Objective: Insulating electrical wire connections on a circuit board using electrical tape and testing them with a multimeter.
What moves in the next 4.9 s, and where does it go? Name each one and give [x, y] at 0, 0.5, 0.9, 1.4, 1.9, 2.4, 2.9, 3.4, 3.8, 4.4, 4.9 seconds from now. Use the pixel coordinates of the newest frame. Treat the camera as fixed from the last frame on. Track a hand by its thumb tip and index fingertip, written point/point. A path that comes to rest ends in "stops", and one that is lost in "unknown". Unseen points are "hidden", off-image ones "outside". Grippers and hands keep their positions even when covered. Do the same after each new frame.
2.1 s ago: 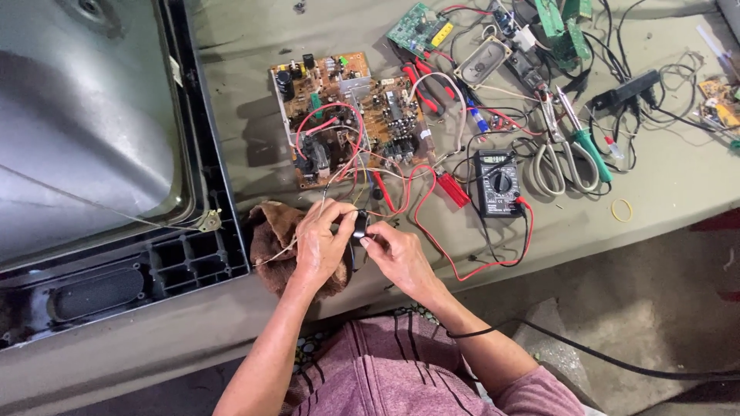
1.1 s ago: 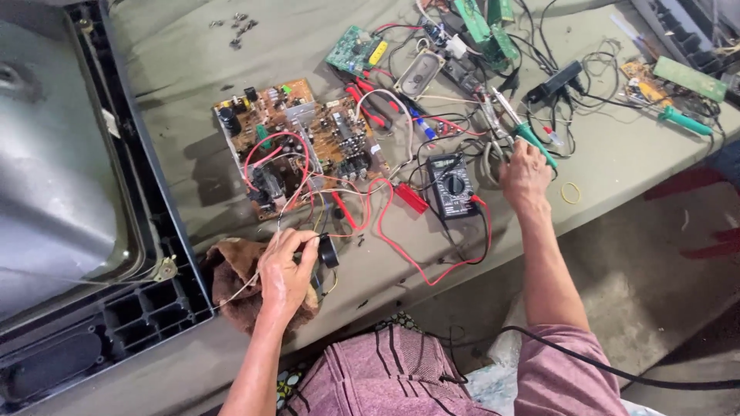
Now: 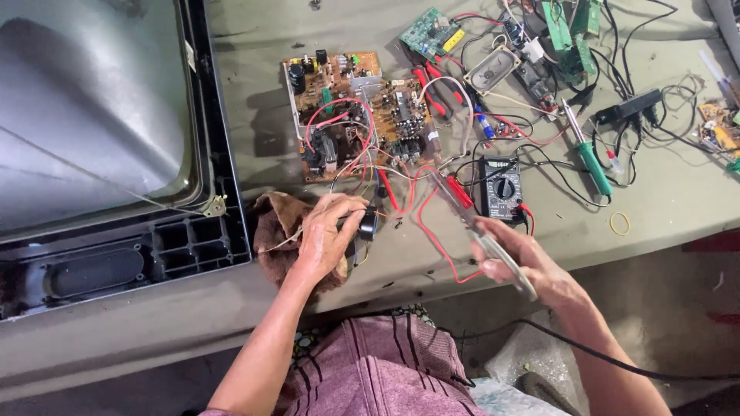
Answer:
black electrical tape roll: [368, 223] [368, 223] [368, 223] [368, 223] [368, 223] [368, 223] [368, 223] [374, 234] [378, 236] [379, 243] [379, 242]
large metal scissors: [483, 237] [458, 257] [452, 251] [446, 241] [441, 238] [438, 236] stops
thin spliced wires: [372, 210] [373, 213] [372, 214] [372, 215] [372, 216] [370, 217] [375, 226] stops
left hand: [361, 211]/[365, 212] [362, 214]/[366, 215] [364, 215]/[367, 214] [362, 217]/[365, 214] [363, 219]/[365, 216] [361, 217]/[364, 216] [390, 285]/[388, 270] [379, 260]/[366, 236] [375, 244]/[360, 221] [378, 242]/[354, 208] [377, 243]/[354, 210]
right hand: [484, 266]/[468, 222] [456, 278]/[443, 239] [446, 270]/[436, 235] [443, 260]/[433, 226] [442, 254]/[426, 219] [440, 253]/[421, 219] [440, 251]/[430, 221] [436, 249]/[421, 218] [440, 249]/[420, 218] [428, 258]/[421, 224] [428, 274]/[421, 218]

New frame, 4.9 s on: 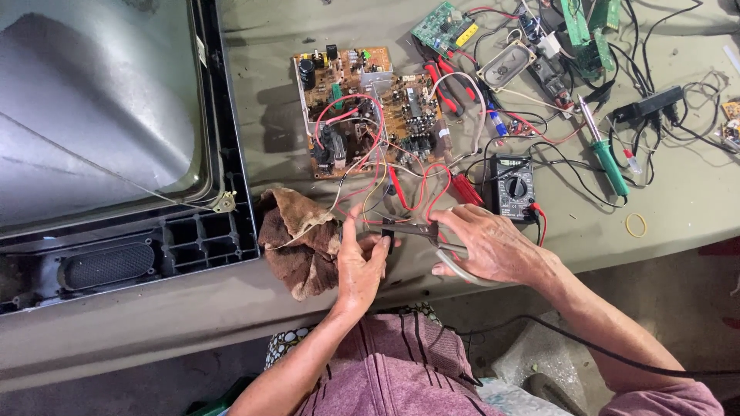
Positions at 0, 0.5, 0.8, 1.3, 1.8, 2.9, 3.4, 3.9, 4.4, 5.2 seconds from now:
black electrical tape roll: [387, 240] [387, 242] [387, 242] [387, 242] [387, 242] [388, 241] [388, 244] [391, 245] [405, 241] [574, 182]
large metal scissors: [443, 236] [441, 239] [439, 238] [438, 238] [437, 237] [435, 236] [442, 243] [456, 245] [456, 234] [483, 242]
left hand: [385, 241]/[363, 207] [385, 241]/[361, 206] [384, 242]/[362, 206] [385, 243]/[360, 207] [384, 242]/[359, 205] [385, 242]/[361, 206] [382, 241]/[364, 206] [383, 245]/[375, 214] [406, 257]/[404, 241] [558, 201]/[568, 196]
right hand: [436, 273]/[431, 216] [433, 275]/[425, 221] [430, 269]/[422, 219] [430, 262]/[422, 219] [429, 262]/[420, 220] [433, 255]/[427, 226] [434, 280]/[432, 232] [448, 280]/[446, 234] [446, 265]/[443, 218] [447, 251]/[459, 244]

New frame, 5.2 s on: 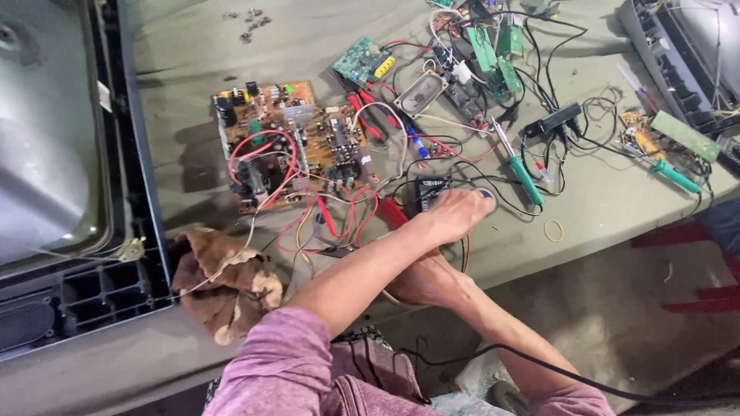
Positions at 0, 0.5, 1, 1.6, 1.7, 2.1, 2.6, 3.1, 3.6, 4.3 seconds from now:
black electrical tape roll: [486, 198] [467, 199] stops
large metal scissors: [387, 268] [376, 254] [354, 257] [354, 259] [355, 261] [383, 275] [501, 207] [498, 174] [494, 180] [494, 180]
thin spliced wires: [330, 250] [323, 249] [317, 249] [323, 249] [324, 249] [319, 245] [320, 249] [314, 249] [314, 244] [306, 241]
left hand: [474, 217]/[482, 212] [347, 218]/[356, 203] [304, 258]/[301, 251] [309, 254]/[304, 254] [307, 252]/[305, 254] [301, 248]/[300, 246] [303, 251]/[304, 248] [293, 254]/[297, 249] [294, 248]/[295, 247] [280, 248]/[286, 243]
right hand: [367, 278]/[381, 269] [372, 279]/[370, 243] [354, 289]/[353, 243] [353, 295]/[356, 247] [353, 299]/[360, 251] [385, 303]/[386, 262] [489, 208]/[507, 192] [489, 187]/[508, 171] [384, 220]/[384, 197] [300, 243]/[294, 243]

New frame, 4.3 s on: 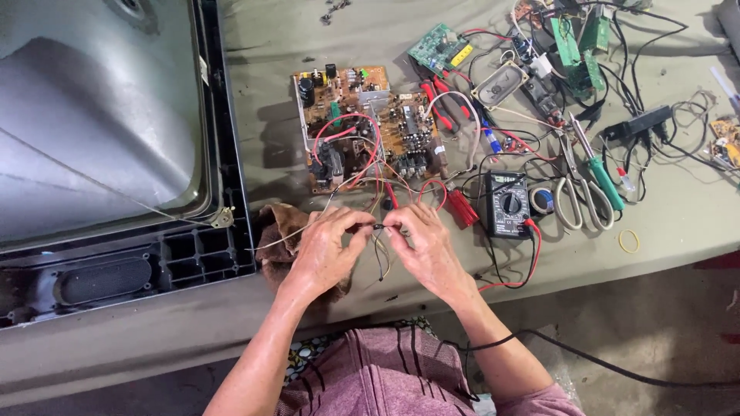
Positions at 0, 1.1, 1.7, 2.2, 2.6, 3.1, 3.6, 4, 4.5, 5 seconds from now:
red lighter: [461, 207] [461, 207] [461, 207] [461, 207] [461, 207] [461, 207] [461, 207] [461, 207] [459, 196] [492, 199]
thin spliced wires: [378, 226] [380, 228] [381, 229] [376, 230] [377, 230] [383, 230] [397, 240] [392, 237] [377, 244] [391, 211]
left hand: [369, 229]/[374, 225] [380, 229]/[379, 228] [378, 230]/[377, 231] [369, 230]/[375, 225] [373, 231]/[373, 232] [372, 233]/[372, 225] [369, 242]/[372, 236] [365, 242]/[369, 238] [355, 245]/[359, 240] [377, 217]/[387, 215]
right hand: [389, 227]/[385, 226] [389, 224]/[385, 225] [387, 232]/[385, 226] [386, 231]/[386, 232] [384, 236]/[383, 228] [392, 232]/[391, 229] [544, 226]/[544, 220] [512, 230]/[516, 221] [464, 203]/[465, 203] [511, 186]/[481, 182]

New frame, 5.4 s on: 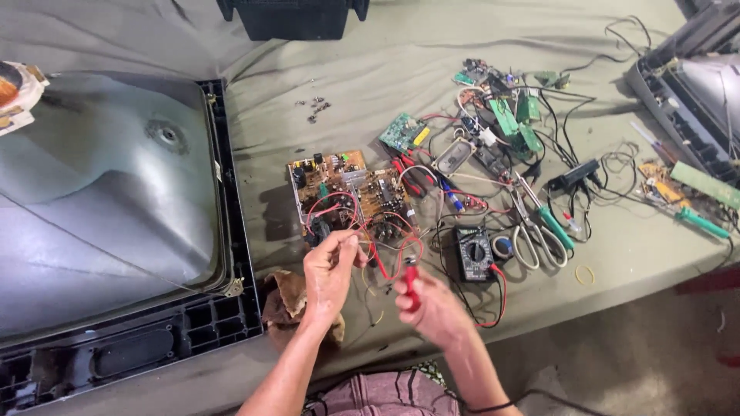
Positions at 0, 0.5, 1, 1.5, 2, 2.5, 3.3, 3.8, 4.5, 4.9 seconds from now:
red lighter: [412, 284] [390, 279] [376, 261] [385, 247] [382, 238] [371, 262] [365, 260] [364, 264] [374, 259] [361, 268]
thin spliced wires: [370, 242] [356, 226] [353, 225] [352, 219] [349, 219] [353, 224] [350, 229] [350, 233] [356, 244] [354, 236]
left hand: [353, 240]/[364, 239] [333, 231]/[340, 229] [326, 233]/[336, 232] [328, 230]/[339, 231] [325, 231]/[336, 235] [327, 231]/[338, 235] [326, 240]/[333, 238] [326, 242]/[333, 242] stops
right hand: [414, 284]/[400, 273] [403, 255]/[377, 279] [393, 234]/[358, 263] [379, 243]/[375, 227] [377, 242]/[364, 228] [372, 236]/[355, 265] [373, 241]/[351, 264] [371, 243]/[350, 267] [381, 237]/[358, 259] [370, 243]/[349, 268]

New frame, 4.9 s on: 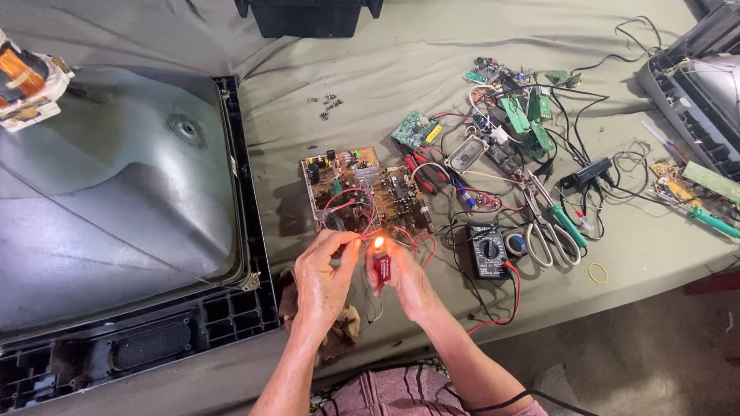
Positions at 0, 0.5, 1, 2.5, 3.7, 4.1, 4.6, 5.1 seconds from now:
red lighter: [382, 265] [412, 265] [427, 239] [424, 234] [409, 253] [405, 266] [401, 265] [402, 258]
thin spliced wires: [377, 232] [375, 236] [381, 237] [389, 236] [391, 236] [398, 226] [394, 230] [393, 232]
left hand: [352, 240]/[359, 240] [351, 242]/[358, 242] [369, 258]/[369, 249] [385, 253]/[391, 253] [370, 248]/[381, 246] [372, 238]/[387, 230] [370, 239]/[380, 234] [369, 241]/[376, 238]
right hand: [390, 239]/[369, 265] [409, 251]/[393, 238] [415, 228]/[411, 231] [410, 226]/[405, 230] [403, 247]/[390, 242] [406, 242]/[388, 273] [405, 241]/[386, 267] [410, 238]/[387, 261]

